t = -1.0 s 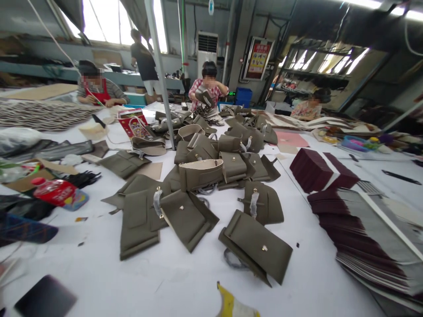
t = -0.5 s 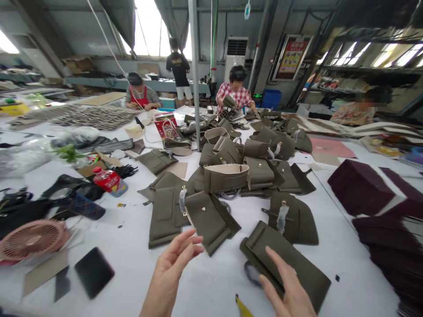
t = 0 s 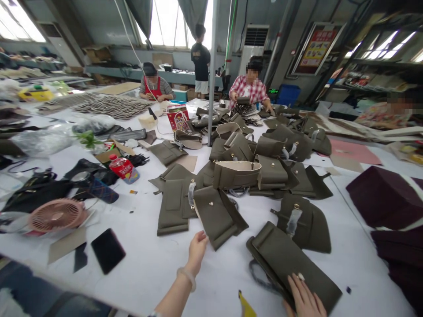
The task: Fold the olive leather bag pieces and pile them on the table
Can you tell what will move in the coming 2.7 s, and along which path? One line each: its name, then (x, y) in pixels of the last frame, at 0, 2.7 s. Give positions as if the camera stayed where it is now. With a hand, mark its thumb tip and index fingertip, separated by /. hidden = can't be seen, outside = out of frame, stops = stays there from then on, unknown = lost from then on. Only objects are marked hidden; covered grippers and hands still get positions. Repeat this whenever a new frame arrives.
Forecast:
olive leather bag piece with clasp: (218, 216) (208, 204)
olive leather bag piece with pocket: (174, 207) (131, 204)
left hand: (207, 238)/(204, 232) (115, 207)/(118, 204)

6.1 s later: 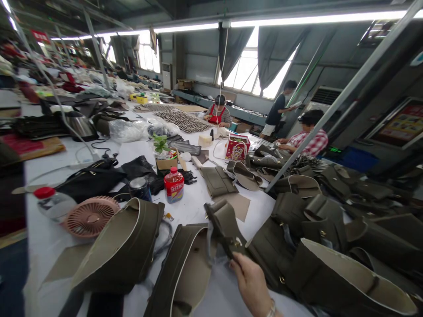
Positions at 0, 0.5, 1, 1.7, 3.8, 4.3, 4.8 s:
olive leather bag piece with flap: (226, 231) (214, 251) (204, 257) (200, 263) (194, 308) stops
olive leather bag piece with pocket and handle: (218, 181) (218, 181) (218, 181) (218, 181) (212, 184) (207, 226) (213, 236)
right hand: (234, 264)/(229, 259) (213, 309)/(209, 290) (199, 267)/(216, 247) (209, 230)/(212, 234) (229, 188)/(227, 189) (232, 264)/(222, 252) (230, 275)/(222, 257)

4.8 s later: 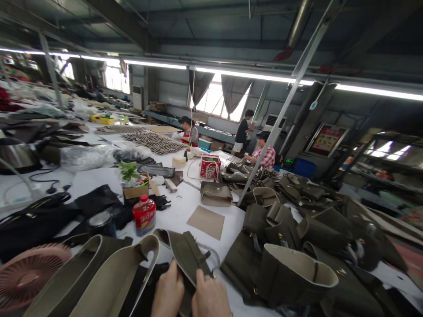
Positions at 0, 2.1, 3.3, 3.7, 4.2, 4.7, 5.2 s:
olive leather bag piece with pocket and handle: (187, 260) (172, 279) stops
olive leather bag piece with handle: (243, 266) (253, 285) outside outside outside outside outside
left hand: (180, 268)/(186, 263) outside outside outside outside outside outside
right hand: (204, 295)/(196, 279) outside outside outside outside outside outside

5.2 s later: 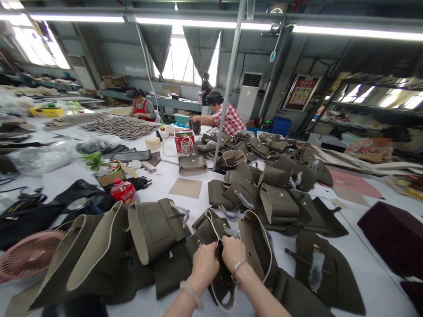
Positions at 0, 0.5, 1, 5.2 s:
olive leather bag piece with pocket and handle: (157, 229) (157, 229) (154, 230) (142, 258)
olive leather bag piece with handle: (213, 251) (211, 252) (214, 251) (170, 236)
left hand: (208, 256)/(215, 253) (191, 238)/(195, 231) (141, 203)/(139, 192) (210, 285)/(209, 287)
right hand: (230, 242)/(225, 245) (232, 237)/(230, 239) (218, 240)/(221, 232) (284, 294)/(283, 293)

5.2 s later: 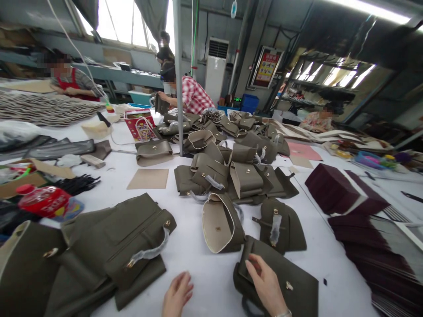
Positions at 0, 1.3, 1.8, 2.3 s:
olive leather bag piece with beige lining: (222, 223) hidden (119, 184) (119, 184)
olive leather bag piece with clasp: (278, 282) (277, 280) (279, 286) (249, 258)
right hand: (250, 263)/(249, 259) (289, 271)/(291, 259) (285, 273)/(290, 276) (240, 284)/(235, 291)

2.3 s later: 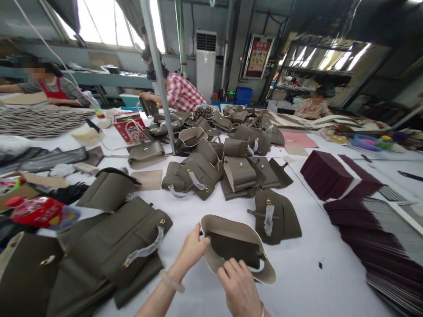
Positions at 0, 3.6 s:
olive leather bag piece with clasp: (237, 248) (164, 218)
olive leather bag piece with wrapped handle: (200, 174) (212, 214)
right hand: (230, 274)/(224, 281) (211, 235)/(212, 240)

